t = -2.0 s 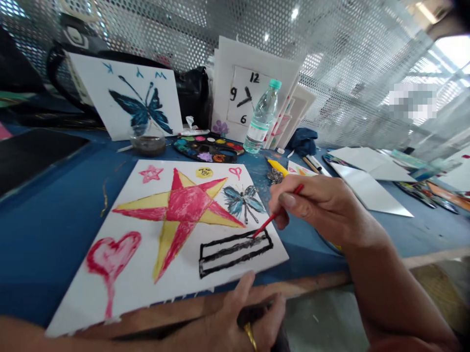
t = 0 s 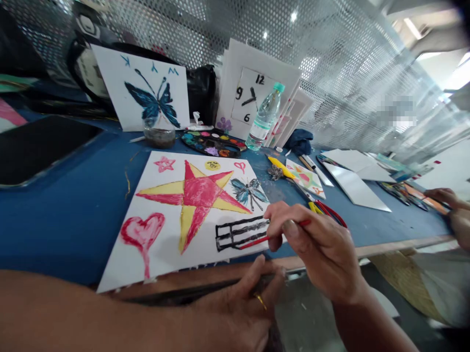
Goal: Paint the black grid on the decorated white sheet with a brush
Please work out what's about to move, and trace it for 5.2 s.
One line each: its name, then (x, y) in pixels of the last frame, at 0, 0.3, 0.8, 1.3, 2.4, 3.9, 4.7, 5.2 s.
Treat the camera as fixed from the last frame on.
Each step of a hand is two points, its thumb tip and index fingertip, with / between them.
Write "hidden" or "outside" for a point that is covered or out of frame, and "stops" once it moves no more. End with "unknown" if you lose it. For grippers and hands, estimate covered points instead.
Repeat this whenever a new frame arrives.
red paintbrush: (273, 235) (268, 216) (287, 212) (286, 215) (300, 210) (324, 217) (339, 215) (366, 228)
left hand: (272, 330)/(274, 307) (270, 338)/(271, 314) (270, 327)/(274, 310) (271, 332)/(272, 315) stops
right hand: (285, 227)/(276, 244) (285, 211)/(272, 226) (293, 211)/(284, 224) (287, 215)/(279, 226) (300, 205)/(289, 217) (327, 208)/(312, 219) (302, 203)/(295, 216) (316, 213)/(306, 228)

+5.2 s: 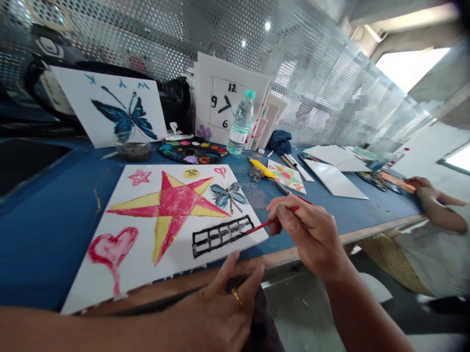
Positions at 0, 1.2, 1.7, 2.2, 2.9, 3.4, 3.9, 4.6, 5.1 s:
red paintbrush: (272, 221) hidden (274, 200) (279, 178) stops
right hand: (279, 211)/(272, 226) outside (271, 202)/(261, 196) (258, 209)/(247, 204) (271, 208)/(261, 197) (272, 195)/(261, 182) (223, 154)/(214, 155) (219, 156)/(211, 154) (219, 156)/(210, 154)

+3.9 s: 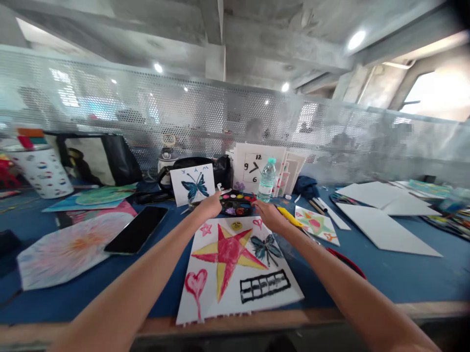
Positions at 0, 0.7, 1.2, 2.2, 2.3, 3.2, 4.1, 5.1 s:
white sheet painted with star, hearts and grid: (234, 262) (234, 262) (234, 262) (234, 262) (234, 262) (234, 262) (238, 253) (236, 251)
left hand: (218, 204)/(220, 194) (221, 201)/(222, 189) (224, 201)/(225, 188) (198, 241)/(195, 219) (190, 267)/(189, 238) (189, 259)/(186, 239) (196, 280)/(197, 236) (185, 299)/(191, 244)
right hand: (256, 207)/(250, 208) (254, 207)/(247, 205) (253, 207)/(246, 205) (289, 231)/(283, 228) (295, 250)/(288, 248) (302, 256)/(292, 247) (303, 284)/(294, 268) (285, 287)/(290, 266)

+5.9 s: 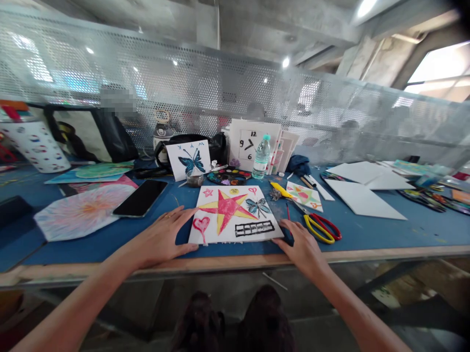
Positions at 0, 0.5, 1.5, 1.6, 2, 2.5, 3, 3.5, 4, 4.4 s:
red paintbrush: (289, 213) (275, 186) (278, 207) (278, 207) (277, 210) (277, 207) (276, 212) (276, 215) (276, 209) (276, 214)
small thin white stick: (182, 184) (210, 170) (201, 182) (200, 183) hidden hidden hidden hidden hidden hidden
left hand: (196, 247)/(197, 212) (212, 174)/(212, 177) (208, 186)/(205, 184) stops
right hand: (277, 237)/(279, 222) (300, 170)/(285, 181) (276, 200)/(277, 211) (276, 201)/(277, 211) (274, 203)/(276, 213) (276, 200)/(278, 210) (272, 205)/(277, 216) (273, 207)/(278, 219) (273, 202)/(275, 212) (274, 203)/(277, 215)

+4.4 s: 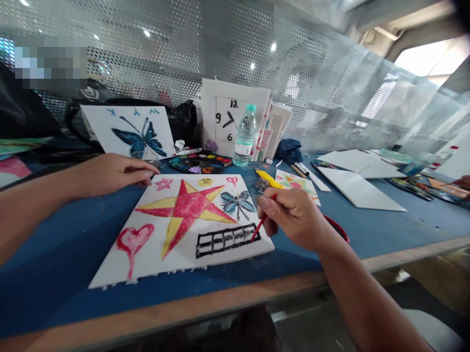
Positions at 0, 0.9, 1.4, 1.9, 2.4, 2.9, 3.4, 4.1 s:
red paintbrush: (263, 219) (269, 205) (231, 164) (149, 144) (150, 152) (228, 150) (225, 156) (230, 150)
left hand: (152, 176)/(156, 174) (163, 166)/(171, 169) (140, 146)/(158, 148) (28, 94)/(42, 77) (86, 117)/(108, 111) (133, 142)/(149, 140) (135, 145)/(151, 145) (135, 146)/(149, 145)
right hand: (259, 201)/(264, 220) (269, 181)/(268, 206) (241, 146)/(240, 160) (149, 129)/(150, 142) (143, 136)/(149, 145) (227, 138)/(228, 144) (222, 152)/(222, 159) (233, 144)/(232, 151)

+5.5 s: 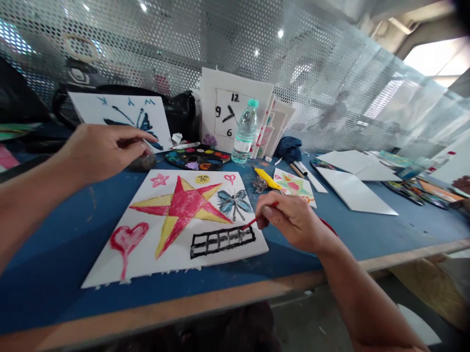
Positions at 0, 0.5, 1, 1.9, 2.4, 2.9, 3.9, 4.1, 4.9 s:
red paintbrush: (258, 219) (259, 222) (263, 221) (265, 217) (250, 222) (250, 231) (253, 232) (256, 222) (242, 227)
right hand: (262, 212)/(261, 222) (261, 216)/(260, 228) (269, 213)/(264, 225) (271, 207)/(266, 220) (260, 213)/(254, 223) (261, 221)/(255, 234) (260, 223)/(254, 237) (265, 214)/(257, 226) (250, 227)/(241, 233)

